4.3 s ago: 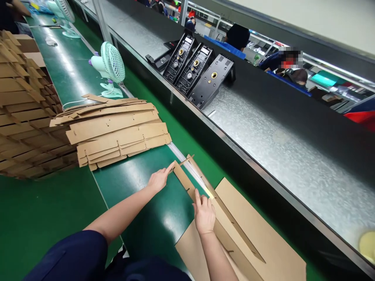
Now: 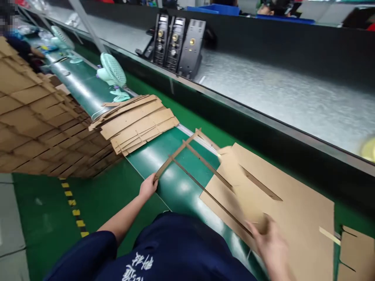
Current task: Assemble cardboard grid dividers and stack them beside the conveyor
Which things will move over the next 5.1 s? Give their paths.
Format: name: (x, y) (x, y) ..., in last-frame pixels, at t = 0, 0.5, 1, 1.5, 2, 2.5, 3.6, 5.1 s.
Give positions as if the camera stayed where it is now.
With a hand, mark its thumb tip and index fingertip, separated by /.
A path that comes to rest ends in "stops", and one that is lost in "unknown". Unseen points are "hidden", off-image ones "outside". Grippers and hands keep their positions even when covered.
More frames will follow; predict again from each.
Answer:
cardboard grid divider: (211, 170) (203, 171) (201, 180) (204, 181) (205, 180) (197, 181) (199, 172) (205, 187)
long notched cardboard strip: (216, 173) (216, 173) (216, 173) (216, 173) (219, 180) (210, 184) (219, 175) (223, 177)
long notched cardboard strip: (211, 197) (211, 197) (211, 197) (211, 197) (211, 197) (200, 191) (207, 194) (207, 194)
long notched cardboard strip: (243, 187) (208, 211) (206, 213) (202, 211) (203, 215) (192, 199) (195, 197) (189, 217)
left hand: (157, 179)/(158, 173) (154, 181)/(153, 171) (155, 180)/(156, 172) (155, 181)/(157, 172) (159, 182)/(159, 172) (156, 176)/(158, 169) (171, 173)/(169, 167) (193, 223)/(194, 223)
right hand: (236, 218)/(247, 209) (197, 205)/(198, 200) (196, 210)/(195, 205) (198, 212)/(195, 205) (255, 201)/(263, 194) (237, 238)/(231, 223) (261, 202)/(260, 197) (258, 211)/(258, 204)

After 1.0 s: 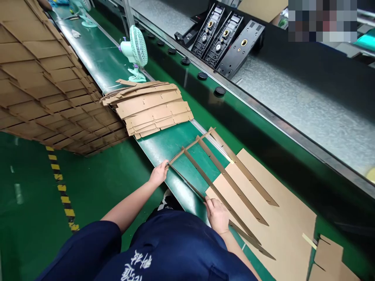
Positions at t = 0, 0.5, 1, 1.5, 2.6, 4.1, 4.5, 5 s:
cardboard grid divider: (216, 176) (217, 177) (216, 177) (210, 176) (211, 169) (217, 183) (215, 182) (220, 174)
long notched cardboard strip: (230, 180) (230, 180) (226, 176) (216, 177) (225, 175) (232, 176) (227, 175) (231, 175)
long notched cardboard strip: (220, 195) (220, 195) (220, 195) (209, 186) (220, 189) stops
long notched cardboard strip: (214, 207) (209, 205) (209, 208) (200, 192) (200, 191) (194, 208) (193, 208) (193, 204)
left hand: (166, 168)/(168, 161) (166, 169)/(168, 162) (171, 171)/(171, 161) (169, 165)/(172, 159) (183, 164)/(181, 159) (201, 214)/(200, 214) (199, 214)/(198, 213) (182, 155)/(184, 151)
right hand: (206, 202)/(205, 198) (206, 204)/(203, 198) (257, 202)/(264, 197) (238, 232)/(233, 218) (261, 204)/(259, 199) (259, 211)/(259, 205) (259, 216)/(257, 211) unknown

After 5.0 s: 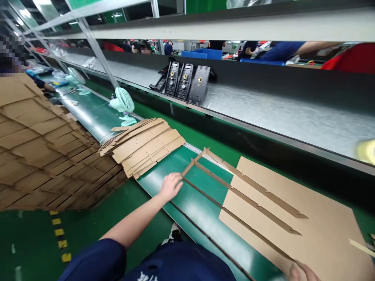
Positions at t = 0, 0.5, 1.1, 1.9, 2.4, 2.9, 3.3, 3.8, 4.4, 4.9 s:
cardboard grid divider: (229, 199) (229, 199) (229, 199) (213, 193) (209, 192) (211, 193) (210, 194) (209, 197) (208, 195) (205, 192)
long notched cardboard strip: (208, 237) (208, 237) (203, 233) (195, 229) (193, 230) hidden hidden hidden hidden hidden
slotted cardboard strip: hidden (155, 152) (229, 230) (343, 277) (302, 250) (305, 259) (303, 259) (293, 253) (295, 252) (290, 254)
left hand: (180, 184)/(181, 179) (150, 157)/(145, 151) (216, 234)/(232, 227) outside outside (278, 272)/(284, 258) (267, 259)/(273, 265) (275, 264)/(275, 263) (278, 230)/(284, 232) (281, 225)/(283, 227)

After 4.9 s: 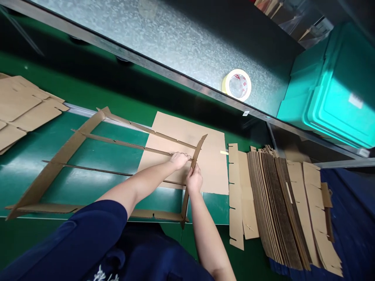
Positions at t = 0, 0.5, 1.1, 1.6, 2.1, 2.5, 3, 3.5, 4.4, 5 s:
cardboard grid divider: (123, 160) (125, 159) (126, 160) (125, 161) (125, 161) (126, 160) (126, 161) (124, 160) (116, 168) (125, 161)
slotted cardboard strip: (191, 176) (191, 177) (190, 181) (190, 180) (191, 182) (190, 182) (190, 181) (190, 182) (187, 183) (188, 186)
left hand: (187, 160)/(189, 160) (189, 144)/(194, 145) (192, 140)/(203, 138) (191, 141)/(202, 138) (191, 141)/(203, 138) (191, 141)/(202, 139) (192, 141)/(202, 138) (192, 141)/(198, 140) (184, 164)/(187, 164) (199, 145)/(197, 140)
right hand: (193, 169)/(196, 164) (193, 170)/(196, 166) (192, 172)/(195, 167) (192, 169)/(196, 164) (195, 158)/(192, 163) (196, 156)/(194, 162) (195, 156)/(195, 162) stops

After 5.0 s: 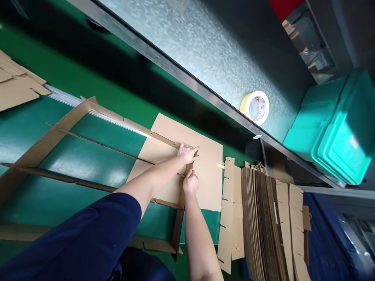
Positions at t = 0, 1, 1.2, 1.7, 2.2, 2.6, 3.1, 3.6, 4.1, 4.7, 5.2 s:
cardboard grid divider: (114, 168) (123, 183) (121, 181) (127, 188) (80, 186) (80, 186) (80, 186) (112, 173) (112, 172) (104, 174) (106, 175)
slotted cardboard strip: (182, 203) (185, 197) (185, 191) (184, 188) (172, 204) stops
slotted cardboard strip: hidden hidden hidden outside outside hidden (138, 199) (167, 194) (160, 186) (158, 187) (155, 191)
left hand: (198, 158)/(197, 151) (86, 202)/(92, 182) (65, 215)/(70, 193) (65, 210)/(71, 187) outside unknown
right hand: (190, 170)/(188, 172) (185, 226)/(190, 212) (180, 219)/(188, 206) (177, 213)/(192, 199) (149, 212)/(163, 193) (81, 227)/(101, 197) (163, 252)/(171, 265) (157, 221)/(159, 234) (151, 214)/(150, 220) (161, 178)/(171, 169) (159, 170)/(171, 159)

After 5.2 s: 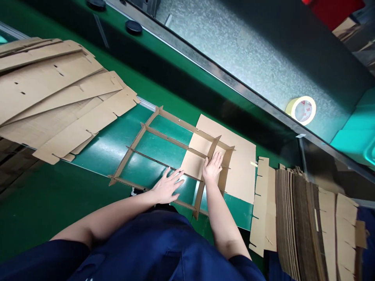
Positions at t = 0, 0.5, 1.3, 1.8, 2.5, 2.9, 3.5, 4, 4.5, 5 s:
cardboard grid divider: (173, 158) (175, 160) (181, 163) (170, 163) (174, 160) (173, 158) (170, 158) (171, 159) (174, 157) (176, 158)
slotted cardboard strip: (205, 173) (203, 174) (201, 171) (192, 176) (196, 166) (197, 162) stops
slotted cardboard strip: (88, 125) (88, 125) (88, 125) (118, 142) (207, 156) (188, 162) (184, 163) stops
left hand: (180, 195)/(185, 181) (180, 195)/(185, 181) (114, 139)/(107, 127) (111, 156)/(111, 148) (152, 177)/(155, 159) (151, 175)/(153, 161) stops
right hand: (208, 159)/(216, 152) (203, 157)/(209, 150) (197, 183)/(205, 172) (185, 170)/(197, 157) (203, 178)/(203, 178) (186, 175)/(187, 178) (183, 171)/(183, 173) (185, 162)/(192, 160) (188, 152)/(191, 152) (190, 147)/(197, 144)

